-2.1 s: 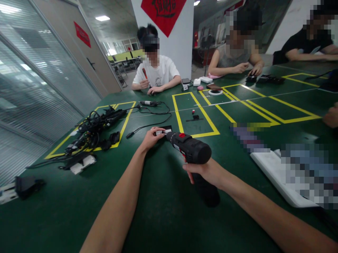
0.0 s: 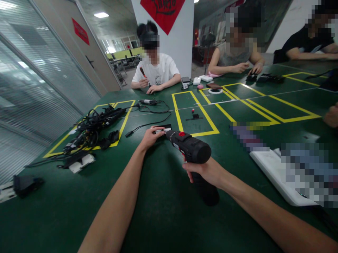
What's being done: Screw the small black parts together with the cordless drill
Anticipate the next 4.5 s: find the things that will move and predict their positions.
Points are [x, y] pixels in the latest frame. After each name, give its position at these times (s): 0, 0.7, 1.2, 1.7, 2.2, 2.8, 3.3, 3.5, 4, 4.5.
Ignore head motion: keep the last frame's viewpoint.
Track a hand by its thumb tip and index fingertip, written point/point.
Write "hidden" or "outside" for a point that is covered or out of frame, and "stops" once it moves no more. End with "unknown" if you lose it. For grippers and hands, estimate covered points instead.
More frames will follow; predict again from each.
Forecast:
right hand: [183, 168]/[187, 172] [183, 168]/[188, 173] [183, 169]/[185, 170] [183, 168]/[184, 165] [183, 168]/[184, 166] [183, 167]/[183, 164] [183, 168]/[185, 166] [184, 168]/[183, 164] [184, 168]/[186, 168] [183, 168]/[185, 167]

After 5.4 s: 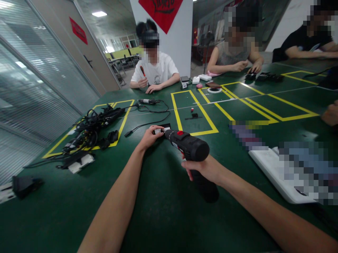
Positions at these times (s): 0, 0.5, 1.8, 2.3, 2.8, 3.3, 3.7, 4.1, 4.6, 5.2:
black and red cordless drill: [194, 151] [195, 151] [194, 151] [195, 151] [195, 151] [194, 151] [198, 148] [202, 145] [198, 150] [199, 149]
right hand: [183, 166]/[184, 165] [183, 167]/[186, 169] [182, 166]/[185, 167] [183, 167]/[185, 166] [183, 166]/[181, 160] [183, 166]/[184, 164] [185, 163]/[184, 158] [190, 158]/[188, 155] [187, 165]/[184, 160] [187, 164]/[184, 160]

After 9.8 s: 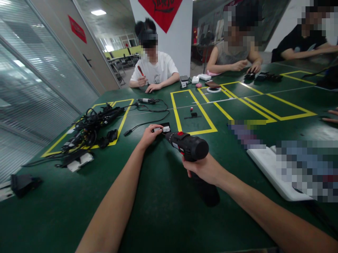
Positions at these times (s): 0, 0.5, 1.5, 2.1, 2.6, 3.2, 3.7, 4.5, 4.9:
right hand: [184, 167]/[183, 165] [183, 167]/[182, 165] [189, 163]/[187, 160] [188, 163]/[187, 161] [186, 166]/[184, 162] [185, 167]/[183, 160] [184, 167]/[180, 153] stops

